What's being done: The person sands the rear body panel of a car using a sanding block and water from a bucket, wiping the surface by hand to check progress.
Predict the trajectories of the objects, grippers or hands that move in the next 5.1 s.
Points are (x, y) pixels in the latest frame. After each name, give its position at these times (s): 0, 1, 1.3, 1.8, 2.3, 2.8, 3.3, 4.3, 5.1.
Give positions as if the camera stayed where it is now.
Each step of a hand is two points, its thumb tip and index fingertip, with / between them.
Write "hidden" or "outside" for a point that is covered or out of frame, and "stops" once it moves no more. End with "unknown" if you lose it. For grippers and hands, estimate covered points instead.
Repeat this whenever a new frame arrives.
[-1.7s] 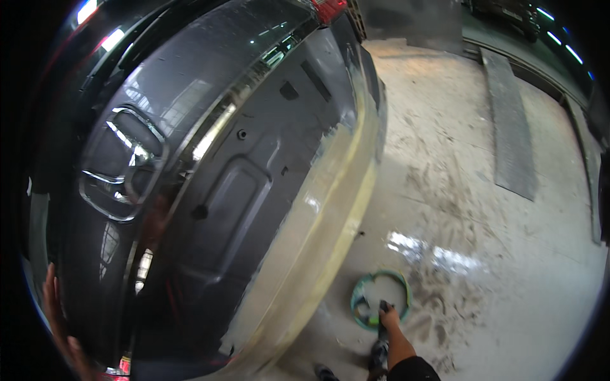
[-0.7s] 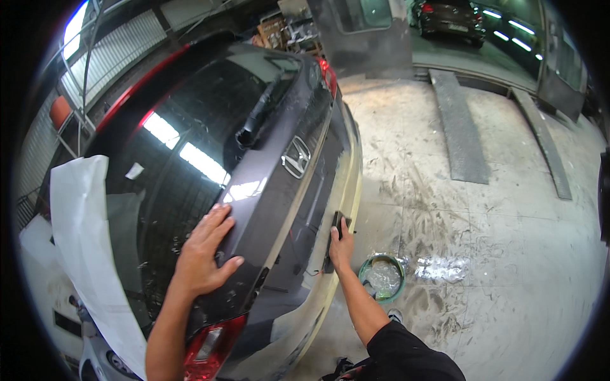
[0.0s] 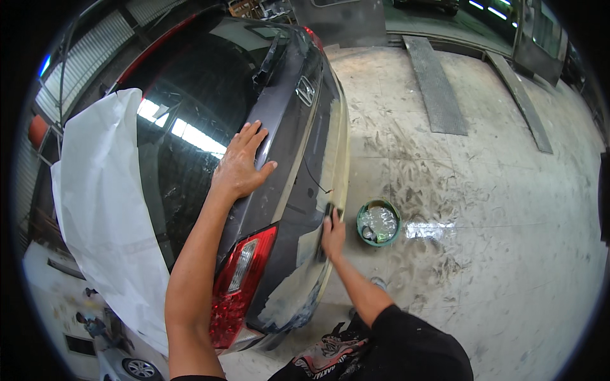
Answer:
dark sanding block with sandpaper: (326, 231) (319, 245) (312, 249) (316, 247) (317, 240) (303, 256) (324, 242) (337, 209) (324, 241)
left hand: (270, 165)/(264, 131) (271, 166)/(266, 132) (275, 162)/(270, 130) stops
right hand: (327, 222)/(337, 211) (316, 235)/(328, 221) (313, 238)/(325, 224) (315, 235)/(328, 222) (312, 231)/(325, 219) (309, 236)/(320, 224) (320, 233)/(332, 223) (337, 196)/(346, 188) (325, 226)/(336, 219)

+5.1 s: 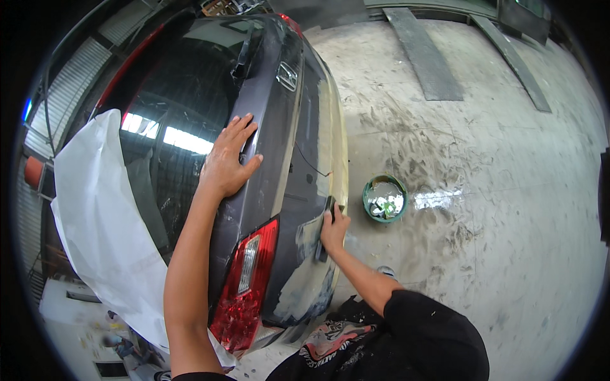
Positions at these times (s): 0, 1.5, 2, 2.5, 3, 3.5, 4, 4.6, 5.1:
dark sanding block with sandpaper: (327, 228) (336, 172) (335, 177) (327, 207) (326, 194) (334, 155) (324, 206) (335, 148) (329, 161)
left hand: (256, 158)/(253, 124) (255, 161)/(255, 125) (256, 160)/(256, 125) (250, 163)/(248, 129) (246, 171)/(245, 136) (252, 166)/(253, 129) (247, 170)/(247, 134) (254, 164)/(256, 126) (252, 167)/(250, 132)
right hand: (325, 213)/(336, 203) (334, 159)/(339, 149) (332, 164)/(339, 154) (323, 195)/(331, 181) (321, 179)/(327, 167) (332, 145)/(337, 134) (320, 199)/(326, 181) (332, 138)/(337, 129) (326, 151)/(332, 140)

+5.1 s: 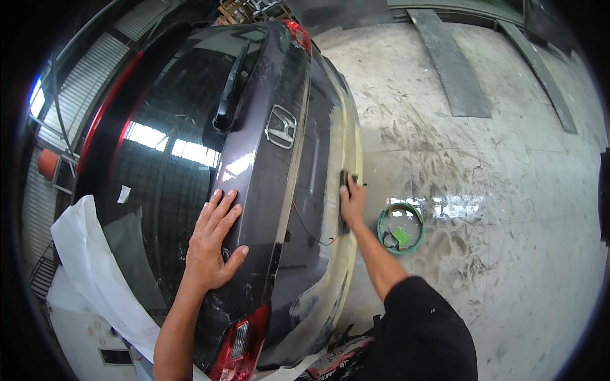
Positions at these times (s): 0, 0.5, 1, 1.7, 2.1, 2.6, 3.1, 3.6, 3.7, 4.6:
dark sanding block with sandpaper: (344, 201) (327, 279) (328, 282) (315, 290) (336, 266) (333, 261) (334, 275) (308, 309) (317, 303) (323, 297)
left hand: (243, 247)/(239, 206) (241, 242)/(238, 201) (254, 219)/(250, 180) (244, 226)/(240, 189) (247, 230)/(244, 193) (240, 240)/(237, 202) (251, 225)/(248, 188) (250, 224)/(245, 188) (253, 219)/(248, 181) (256, 217)/(252, 179)
right hand: (341, 189)/(349, 176) (323, 267)/(334, 251) (331, 269)/(345, 258) (312, 276)/(325, 263) (335, 252)/(346, 239) (331, 247)/(340, 233) (334, 262)/(347, 250) (306, 299)/(318, 284) (315, 293)/(328, 278) (320, 284)/(333, 269)

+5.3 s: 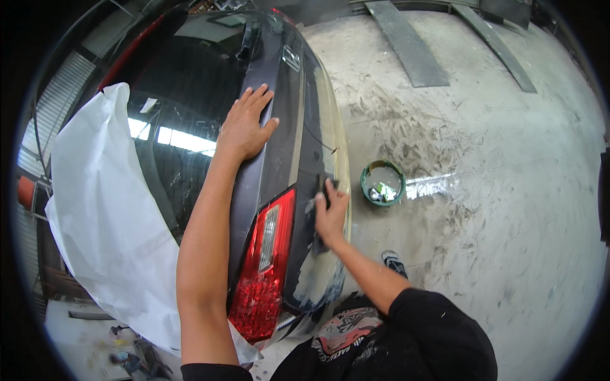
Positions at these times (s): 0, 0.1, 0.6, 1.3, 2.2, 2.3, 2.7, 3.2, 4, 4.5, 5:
dark sanding block with sandpaper: (323, 212) (331, 199) (317, 228) (327, 219) (323, 209) (325, 187) (318, 208) (318, 231) (330, 227) (327, 225) (340, 201)
right hand: (320, 195)/(330, 183) (330, 182)/(339, 173) (316, 207)/(329, 192) (324, 205)/(332, 188) (322, 220)/(324, 197) (325, 200)/(323, 177) (320, 225)/(318, 203) (319, 241)/(318, 220) (327, 214)/(336, 199) (325, 209)/(336, 198) (339, 186)/(346, 178)

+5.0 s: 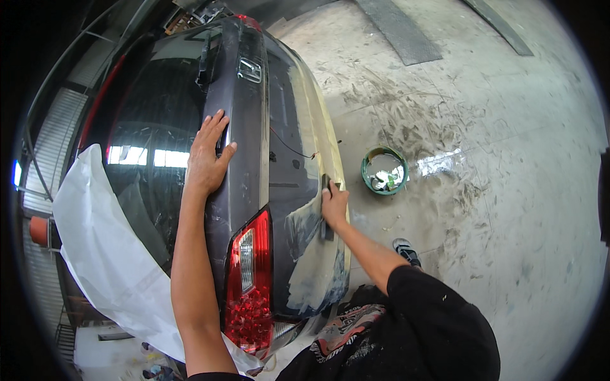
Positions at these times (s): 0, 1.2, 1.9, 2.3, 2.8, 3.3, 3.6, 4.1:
dark sanding block with sandpaper: (327, 207) (320, 170) (315, 141) (313, 147) (318, 197) (324, 195) (324, 205) (320, 175)
left hand: (231, 145)/(226, 118) (226, 158)/(221, 129) (227, 163)/(221, 134) (227, 150)/(225, 122) (224, 149)/(222, 121) (227, 141)/(228, 110) stops
right hand: (323, 192)/(331, 181) (315, 158)/(318, 146) (309, 130)/(313, 121) (306, 137)/(309, 125) (312, 185)/(316, 169) (320, 182)/(325, 170) (316, 197)/(322, 182) (312, 161)/(316, 148)

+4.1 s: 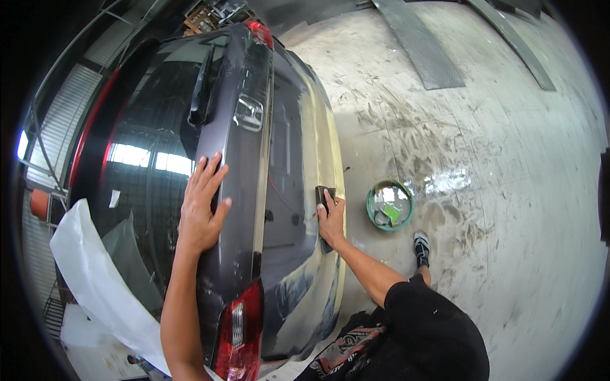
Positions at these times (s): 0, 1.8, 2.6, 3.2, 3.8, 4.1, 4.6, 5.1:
dark sanding block with sandpaper: (325, 218) (353, 184) (320, 164) (315, 148) (317, 125) (317, 120) (314, 129) (315, 111)
left hand: (224, 203)/(224, 169) (178, 216)/(166, 196) (214, 203)/(197, 178) (221, 207)/(197, 181) unknown
right hand: (318, 202)/(325, 188) (346, 182)/(346, 166) (312, 153)/(317, 138) (311, 137)/(315, 125) (311, 116)/(316, 108) (312, 111)/(315, 104) (309, 114)/(312, 106) (310, 102)/(314, 96)

